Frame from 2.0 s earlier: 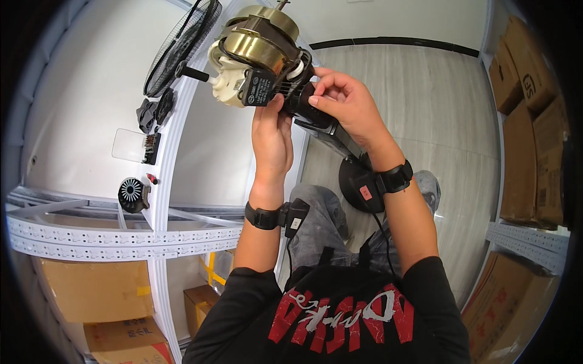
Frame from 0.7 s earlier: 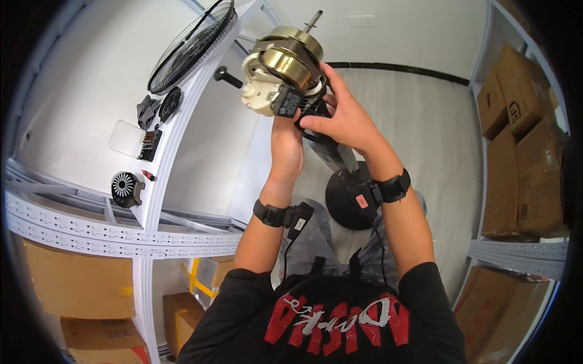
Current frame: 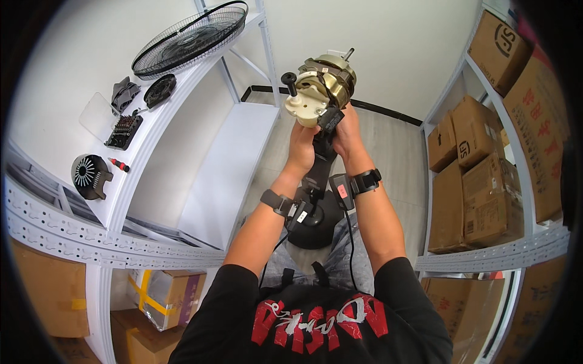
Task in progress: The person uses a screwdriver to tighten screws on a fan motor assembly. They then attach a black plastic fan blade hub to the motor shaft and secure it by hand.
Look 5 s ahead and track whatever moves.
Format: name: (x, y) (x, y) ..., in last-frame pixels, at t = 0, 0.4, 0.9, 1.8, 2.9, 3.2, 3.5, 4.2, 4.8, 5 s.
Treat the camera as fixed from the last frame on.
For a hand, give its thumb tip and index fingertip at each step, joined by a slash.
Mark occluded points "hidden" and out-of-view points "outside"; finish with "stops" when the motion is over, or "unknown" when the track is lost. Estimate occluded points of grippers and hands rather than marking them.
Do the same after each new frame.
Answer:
brass fan motor assembly on black neck: (321, 91) (324, 91) (329, 87) (327, 92) (298, 93) (292, 87) (297, 90) (356, 85) (369, 70) (384, 75)
left hand: (313, 123)/(320, 111) (317, 125)/(321, 110) (321, 122)/(320, 111) (324, 134)/(319, 112) (312, 122)/(309, 108) (306, 113)/(315, 107) (310, 120)/(317, 119) (348, 122)/(345, 116) (351, 126)/(356, 112) (359, 126)/(365, 116)
right hand: (339, 90)/(322, 88) (342, 92)/(325, 89) (342, 92)/(327, 95) (339, 96)/(331, 92) (330, 89)/(315, 94) (346, 88)/(317, 92) (345, 131)/(341, 130) (241, 157)/(231, 146) (146, 105)/(141, 100) (148, 103)/(141, 100)

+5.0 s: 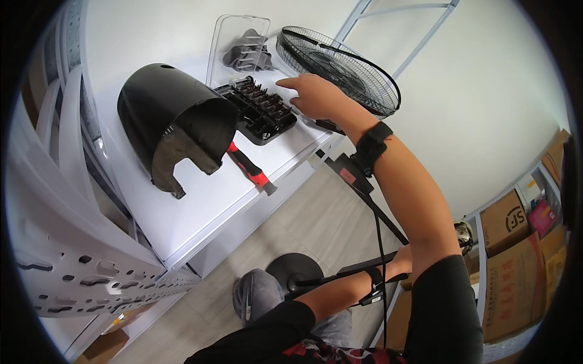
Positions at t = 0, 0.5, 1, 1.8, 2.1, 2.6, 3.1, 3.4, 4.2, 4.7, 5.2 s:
brass fan motor assembly on black neck: (464, 237) (460, 236) (461, 239) (428, 219) (426, 219) (433, 226) (431, 225) (429, 220) (438, 225) (438, 225) (429, 221)
long metal bolt with black knob: (288, 103) (281, 99) (376, 55) (431, 272) (428, 267) (427, 271) (431, 269) (429, 269) (425, 270) (431, 269) (429, 268)
left hand: (433, 259)/(432, 251) (428, 258)/(436, 251) (433, 261)/(436, 251) (421, 243)/(415, 238) (421, 243)/(414, 235) (423, 247)/(417, 242) (423, 250)/(417, 236) (420, 246)/(416, 237) (426, 248)/(413, 245) (428, 248)/(416, 242) (421, 246)/(414, 243)
right hand: (291, 102)/(280, 87) (281, 104)/(276, 97) (354, 59)/(353, 45) (429, 271)/(431, 269) (424, 265)/(425, 265) (424, 268)/(425, 270) (428, 265)/(429, 264) (424, 266)/(425, 264) (420, 273)/(421, 272) (424, 272)/(427, 272) (426, 265)/(426, 263)

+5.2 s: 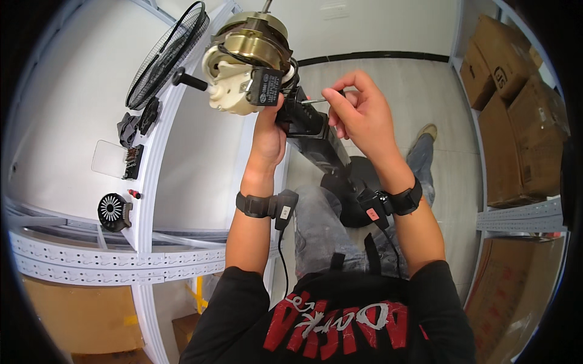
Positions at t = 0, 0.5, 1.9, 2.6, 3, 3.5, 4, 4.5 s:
brass fan motor assembly on black neck: (249, 64) (275, 50) (275, 51) (281, 48) (270, 52) stops
long metal bolt with black knob: (320, 100) (330, 96) (323, 97) (336, 95) (326, 99) (329, 103) (326, 101) (327, 98)
left hand: (276, 92)/(295, 86) (294, 88)/(300, 75) (290, 87)/(299, 75) (293, 87)/(300, 74) (286, 89)/(295, 78) (289, 91)/(297, 81) (287, 89)/(298, 80) (288, 89)/(295, 76)
right hand: (326, 97)/(332, 91) (332, 83)/(339, 90) (330, 83)/(334, 86) (340, 97)/(334, 89) (330, 87)/(335, 88) (326, 102)/(335, 94) (331, 88)/(335, 85) (330, 78)/(327, 89)

